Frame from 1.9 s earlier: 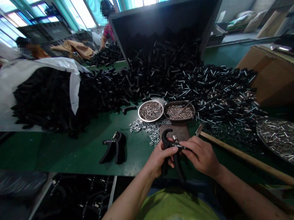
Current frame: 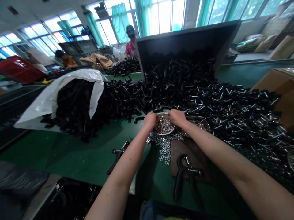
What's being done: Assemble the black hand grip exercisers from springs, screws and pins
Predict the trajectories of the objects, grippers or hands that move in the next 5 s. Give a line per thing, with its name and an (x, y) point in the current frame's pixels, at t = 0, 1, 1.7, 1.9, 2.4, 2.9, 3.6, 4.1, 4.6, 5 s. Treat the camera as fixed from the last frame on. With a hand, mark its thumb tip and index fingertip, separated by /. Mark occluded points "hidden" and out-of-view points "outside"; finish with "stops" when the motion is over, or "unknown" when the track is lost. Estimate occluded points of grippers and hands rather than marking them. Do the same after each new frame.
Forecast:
black hand grip exerciser: (187, 174) (186, 172) (188, 175) (192, 175) (189, 174) (182, 169) stops
wooden-handled hammer: (278, 195) (278, 195) (271, 193) (278, 195) (256, 204) (281, 207) (254, 189) stops
left hand: (158, 119)/(158, 119) (181, 165)/(177, 161) (183, 171)/(187, 160) (188, 170)/(192, 169) (184, 176)/(183, 164) (187, 174)/(186, 166) (189, 136)/(188, 134) (191, 132)/(190, 131) (191, 127)/(189, 127) (191, 129)/(187, 128)
right hand: (169, 115)/(169, 116) (188, 153)/(189, 155) (235, 172)/(239, 167) (236, 170)/(232, 162) (220, 182)/(209, 164) (233, 177)/(230, 167) (199, 131)/(200, 130) (203, 129)/(199, 126) (187, 152)/(188, 153) (186, 152)/(187, 153)

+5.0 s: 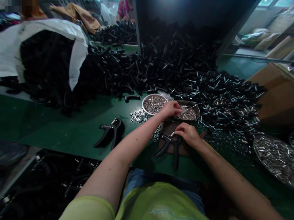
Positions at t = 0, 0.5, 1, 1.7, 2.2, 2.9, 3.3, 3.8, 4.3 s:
black hand grip exerciser: (170, 145) (174, 145) (174, 146) (175, 143) (175, 144) (174, 143) (175, 144) (173, 140) (152, 131)
wooden-handled hammer: (228, 163) (228, 163) (232, 167) (226, 158) (218, 150) (226, 159) (214, 166) (224, 153) (225, 162)
left hand: (183, 112)/(180, 110) (178, 142)/(176, 135) (179, 147)/(177, 139) (179, 142)/(174, 139) (179, 141)/(174, 139) (179, 143)/(174, 136) (170, 148)/(166, 143) (169, 147)/(166, 144) (146, 135)/(144, 134)
right hand: (175, 131)/(176, 132) (186, 135)/(186, 134) (209, 151)/(212, 147) (203, 140)/(199, 137) (197, 134)/(190, 123) (204, 137)/(198, 130) (199, 153)/(189, 144) (203, 141)/(196, 130) (207, 146)/(206, 137)

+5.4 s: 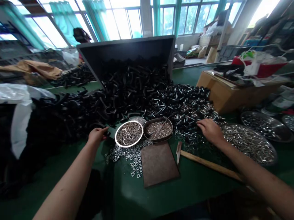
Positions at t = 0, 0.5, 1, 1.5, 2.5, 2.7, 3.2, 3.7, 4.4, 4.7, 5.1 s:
short black plastic handle: hidden (107, 174) (125, 158) (125, 161) (146, 196) (145, 195) (156, 196) (162, 188) (158, 188) (159, 191) (151, 195)
steel coil spring: hidden hidden (197, 114) (180, 147) (156, 178) (154, 177) (161, 169) (165, 170) (164, 168) (158, 172) (155, 171)

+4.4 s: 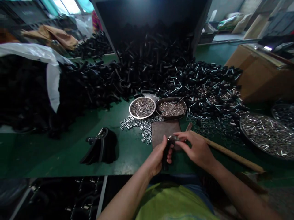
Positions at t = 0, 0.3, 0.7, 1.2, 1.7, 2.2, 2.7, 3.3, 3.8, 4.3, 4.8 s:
short black plastic handle: (166, 153) (167, 155) (159, 157) (158, 149) (158, 150) (156, 147) (157, 144) (159, 140) (161, 142) stops
steel coil spring: (175, 139) (168, 141) (165, 140) (153, 134) (153, 132) (151, 131) (157, 132) (163, 132) (166, 133) stops
adjusting screw with black knob: hidden hidden (196, 118) (182, 128) (165, 141) (161, 140) (160, 141) (163, 142) stops
left hand: (165, 137)/(174, 147) (170, 139)/(173, 150) (162, 142)/(167, 150) (154, 136)/(157, 141) stops
right hand: (180, 141)/(177, 138) (173, 148)/(169, 142) (198, 125)/(195, 123) (187, 128)/(184, 124) (170, 145)/(164, 142) (164, 142)/(161, 137) (161, 142)/(159, 135) (160, 118)/(162, 122) (148, 99)/(148, 99) (149, 100)/(149, 100) (159, 120)/(156, 122)

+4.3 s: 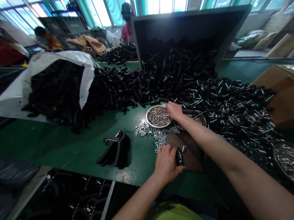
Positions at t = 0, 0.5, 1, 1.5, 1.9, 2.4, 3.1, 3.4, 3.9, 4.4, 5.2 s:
wooden-handled hammer: (254, 184) (254, 184) (254, 184) (254, 184) (254, 184) (254, 184) (254, 183) (263, 182) (247, 184) (257, 182) (269, 195)
short black plastic handle: (177, 157) (177, 157) (177, 158) (178, 158) (171, 158) (175, 161) (176, 158) (176, 157) (176, 156) (175, 153) (190, 158)
steel coil spring: (183, 149) (183, 148) (183, 148) (183, 148) (174, 139) (178, 142) (185, 150) (185, 150) (185, 149) (184, 147) (189, 146)
adjusting screw with black knob: (181, 159) (180, 159) (180, 161) (181, 160) (168, 145) (171, 148) (181, 160) (180, 159) (180, 158) (182, 156) hidden
left hand: (184, 168)/(178, 151) (183, 168)/(177, 152) (183, 166)/(177, 153) (184, 168)/(182, 149) (166, 142)/(172, 144) (168, 144)/(177, 148) (183, 168)/(181, 151) (183, 168)/(178, 153) (183, 168)/(178, 152) (188, 163)/(176, 149) (117, 95)/(110, 95)
right hand: (168, 110)/(167, 110) (178, 133)/(175, 135) (179, 153)/(177, 153) (190, 126)/(190, 126) (186, 139)/(185, 137) (183, 149)/(183, 151) (206, 157)/(204, 151) (226, 162)/(226, 159) (217, 163)/(207, 151) (219, 162)/(216, 151) (190, 155)/(185, 153)

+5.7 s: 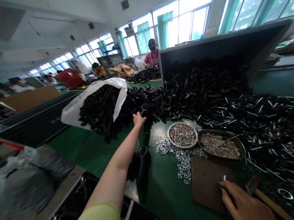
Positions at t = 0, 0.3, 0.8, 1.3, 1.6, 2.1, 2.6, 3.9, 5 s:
short black plastic handle: (229, 204) (230, 209) outside outside outside outside (223, 217) (223, 217) outside
steel coil spring: (225, 179) (225, 179) (231, 178) (224, 181) (220, 186) (223, 196) (213, 183) stops
adjusting screw with black knob: hidden hidden (249, 201) (245, 209) (237, 211) (233, 206) (229, 202) (229, 202) (232, 204)
hooked black plastic handle: (143, 114) (154, 122) (206, 182) (207, 187) (205, 189) (206, 202) (202, 196) (202, 196) (203, 188)
left hand: (146, 118)/(142, 115) (160, 126)/(157, 124) (228, 203)/(217, 183) outside/(227, 196) outside/(215, 172) outside/(212, 184) (199, 168)/(197, 158) (178, 130)/(180, 128) (211, 193)/(210, 195)

